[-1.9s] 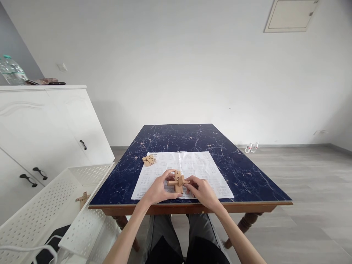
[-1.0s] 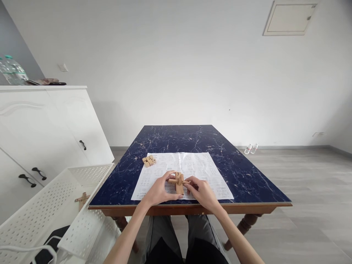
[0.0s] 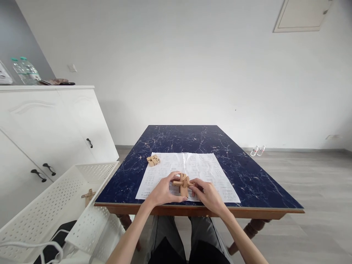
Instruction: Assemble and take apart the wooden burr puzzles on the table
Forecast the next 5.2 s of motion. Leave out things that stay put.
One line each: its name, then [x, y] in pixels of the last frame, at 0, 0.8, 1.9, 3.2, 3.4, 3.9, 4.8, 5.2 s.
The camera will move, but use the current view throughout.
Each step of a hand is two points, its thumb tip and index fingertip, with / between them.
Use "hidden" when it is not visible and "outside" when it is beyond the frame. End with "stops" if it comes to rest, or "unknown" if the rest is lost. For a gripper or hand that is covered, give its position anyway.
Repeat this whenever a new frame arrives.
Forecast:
flat brown wooden puzzle piece with C-shaped notch: [184, 190] [184, 190] [183, 189] [184, 190] [184, 189] [184, 189] [183, 186] [192, 188]
flat brown wooden puzzle piece with T-shaped notch: [185, 182] [185, 181] [185, 180] [184, 181] [184, 180] [184, 180] [184, 180] [195, 181]
flat brown wooden puzzle piece with closed slot: [178, 183] [178, 183] [178, 183] [179, 183] [179, 183] [178, 185] [178, 182] [186, 184]
left hand: [188, 199]/[184, 173] [187, 200]/[185, 175] [186, 198]/[183, 174] [187, 200]/[184, 175] [187, 200]/[184, 175] [187, 198]/[183, 174] [187, 196]/[182, 170] [195, 197]/[193, 169]
right hand: [190, 184]/[187, 186] [190, 185]/[187, 186] [189, 185]/[186, 188] [189, 185]/[189, 189] [190, 185]/[189, 188] [189, 186]/[188, 189] [192, 183]/[189, 179] [196, 181]/[186, 170]

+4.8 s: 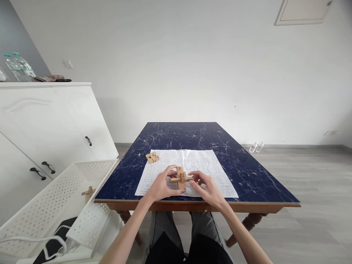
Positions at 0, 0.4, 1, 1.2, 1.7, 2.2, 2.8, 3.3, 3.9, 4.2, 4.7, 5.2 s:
flat brown wooden puzzle piece with C-shaped notch: [181, 183] [190, 185] [173, 173] [173, 174] [174, 175] [173, 174] [173, 175] [173, 177] [177, 172] [188, 171] [192, 171] [194, 175]
flat brown wooden puzzle piece with T-shaped notch: [183, 177] [193, 178] [203, 172] [200, 173] [203, 171] [203, 171] [203, 171] [203, 171] [203, 171] [203, 171] [201, 170] [199, 173]
flat brown wooden puzzle piece with closed slot: [177, 180] [185, 181] [173, 175] [174, 176] [173, 178] [173, 184] [173, 185] [171, 189] [197, 175] [219, 174] [205, 169] [199, 170]
left hand: [185, 193]/[181, 168] [193, 194]/[191, 166] [178, 185]/[170, 162] [177, 186]/[170, 163] [178, 189]/[171, 165] [178, 189]/[172, 165] [177, 187]/[172, 166] [178, 174]/[179, 171] [180, 166]/[179, 162] [192, 169]/[190, 161] [198, 168]/[194, 166] [205, 177]/[201, 166]
right hand: [190, 180]/[188, 176] [194, 178]/[184, 168] [195, 174]/[200, 163] [193, 176]/[196, 166] [181, 179]/[177, 178] [182, 184]/[178, 184] [182, 186]/[178, 186] [182, 189]/[178, 192] [206, 181]/[202, 179] [222, 176]/[222, 174] [206, 171]/[206, 171] [205, 174]/[201, 173]

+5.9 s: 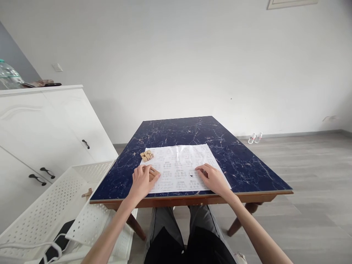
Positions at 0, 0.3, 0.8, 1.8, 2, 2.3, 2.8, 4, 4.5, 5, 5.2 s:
flat brown wooden puzzle piece with C-shaped notch: [150, 177] [139, 172] [138, 167] [134, 169] [134, 169] [135, 169] [135, 169] [136, 166] stops
flat brown wooden puzzle piece with T-shaped notch: [152, 174] [141, 169] [141, 164] [139, 165] [139, 165] [139, 164] [139, 165] [141, 162] stops
flat brown wooden puzzle piece with closed slot: [155, 172] [144, 167] [145, 161] [143, 161] [144, 161] [144, 160] [144, 161] [145, 156] stops
pale notched wooden puzzle bar: [144, 158] [144, 158] [144, 158] [144, 158] [144, 158] [144, 158] [144, 158] [149, 156] [161, 159] [173, 166] [172, 167]
pale notched wooden puzzle bar: [147, 155] [147, 155] [147, 155] [147, 155] [147, 155] [147, 155] [147, 155] [151, 150] [162, 149] [172, 146] [171, 145]
pale notched wooden puzzle bar: [151, 154] [151, 154] [151, 154] [151, 154] [151, 154] [151, 154] [151, 154] [154, 152] [166, 155] [179, 159] [179, 159]
left hand: [159, 174]/[152, 167] [148, 169]/[139, 161] [147, 167]/[137, 157] [139, 174]/[131, 164] [139, 174]/[130, 164] [139, 174]/[130, 164] [139, 174]/[130, 164] [156, 157]/[154, 147] [168, 160]/[167, 149] [177, 172]/[173, 153] [175, 170]/[172, 156]
right hand: [199, 171]/[196, 171] [199, 171]/[196, 172] [199, 171]/[196, 172] [199, 170]/[198, 173] [199, 170]/[198, 173] [199, 172]/[198, 174] [198, 171]/[198, 174] [199, 170]/[198, 173] [199, 170]/[198, 173] [197, 169]/[196, 171] [190, 166]/[188, 164]

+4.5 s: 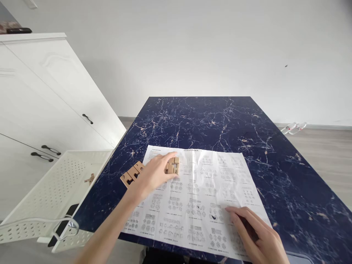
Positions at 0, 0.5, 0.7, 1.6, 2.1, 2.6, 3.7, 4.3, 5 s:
pale notched wooden puzzle bar: [167, 168] [185, 191] [185, 192] [175, 158] [182, 155] [189, 157] [196, 163] [196, 171] [185, 153]
pale notched wooden puzzle bar: [171, 166] [192, 184] stops
pale notched wooden puzzle bar: [176, 166] [197, 184] [198, 184] [201, 164] [207, 161] [196, 163] [198, 164] [195, 164] [185, 149]
left hand: [179, 177]/[178, 154] [193, 211]/[189, 171] [190, 206]/[187, 175] [173, 146]/[180, 155] [187, 158]/[195, 156] [194, 161]/[195, 165] [198, 168]/[207, 160] [203, 180]/[200, 158] [192, 159]/[184, 145]
right hand: [232, 218]/[227, 213] [230, 216]/[224, 212] [217, 209]/[212, 197] [199, 174]/[198, 156] [209, 158]/[211, 171] [202, 164]/[197, 163] [200, 169]/[205, 164] [204, 163]/[200, 163] [189, 201]/[189, 173]

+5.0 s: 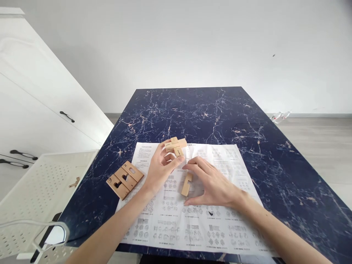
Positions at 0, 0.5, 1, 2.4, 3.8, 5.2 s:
pale notched wooden puzzle bar: [177, 150] [180, 151] [188, 158] [193, 168] [197, 174] [248, 157]
pale notched wooden puzzle bar: [186, 184] [197, 159] [204, 157] [199, 161] [199, 167] [248, 152]
pale notched wooden puzzle bar: [177, 145] [179, 147] [186, 151] [187, 158] [189, 168] [255, 154]
left hand: [184, 156]/[175, 141] [188, 160]/[177, 142] [194, 169]/[184, 145] [196, 175]/[192, 153] [198, 181]/[193, 155] [156, 184]/[152, 170]
right hand: [183, 202]/[182, 171] [201, 161]/[193, 154] [206, 158]/[192, 152] [199, 169]/[188, 160] [199, 159]/[205, 175] [215, 171]/[213, 179]

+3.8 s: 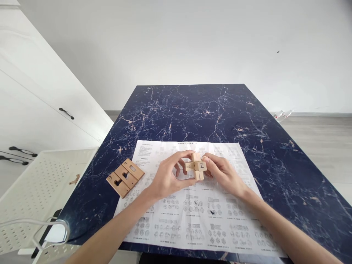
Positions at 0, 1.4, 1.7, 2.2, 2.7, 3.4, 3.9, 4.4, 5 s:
flat brown wooden puzzle piece with C-shaped notch: [118, 185] [118, 185] [123, 187] [125, 183] [134, 182] [183, 177] [179, 172] [169, 166] [176, 157]
flat brown wooden puzzle piece with T-shaped notch: [126, 177] [126, 177] [127, 179] [127, 179] [135, 180] [193, 183] stops
flat brown wooden puzzle piece with closed slot: [134, 169] [134, 169] [133, 170] [134, 169] [144, 168] [196, 171] [197, 171] [198, 171] [200, 164]
pale notched wooden puzzle bar: [199, 172] [251, 155] stops
pale notched wooden puzzle bar: [201, 166] [251, 150] stops
pale notched wooden puzzle bar: [190, 166] [258, 153] stops
left hand: [200, 180]/[196, 153] [157, 182]/[153, 168] [137, 183]/[116, 164] [137, 179]/[123, 163] [148, 180]/[134, 160] [207, 191]/[198, 159] [192, 197]/[185, 157] [171, 175]/[173, 153] [171, 159]/[167, 170]
right hand: [202, 157]/[208, 173] [218, 170]/[216, 177] [204, 182]/[202, 184] [204, 181]/[201, 185] [203, 181]/[201, 185] [205, 165]/[205, 170] [200, 171]/[199, 163] [197, 185]/[193, 159] [197, 180]/[200, 151]

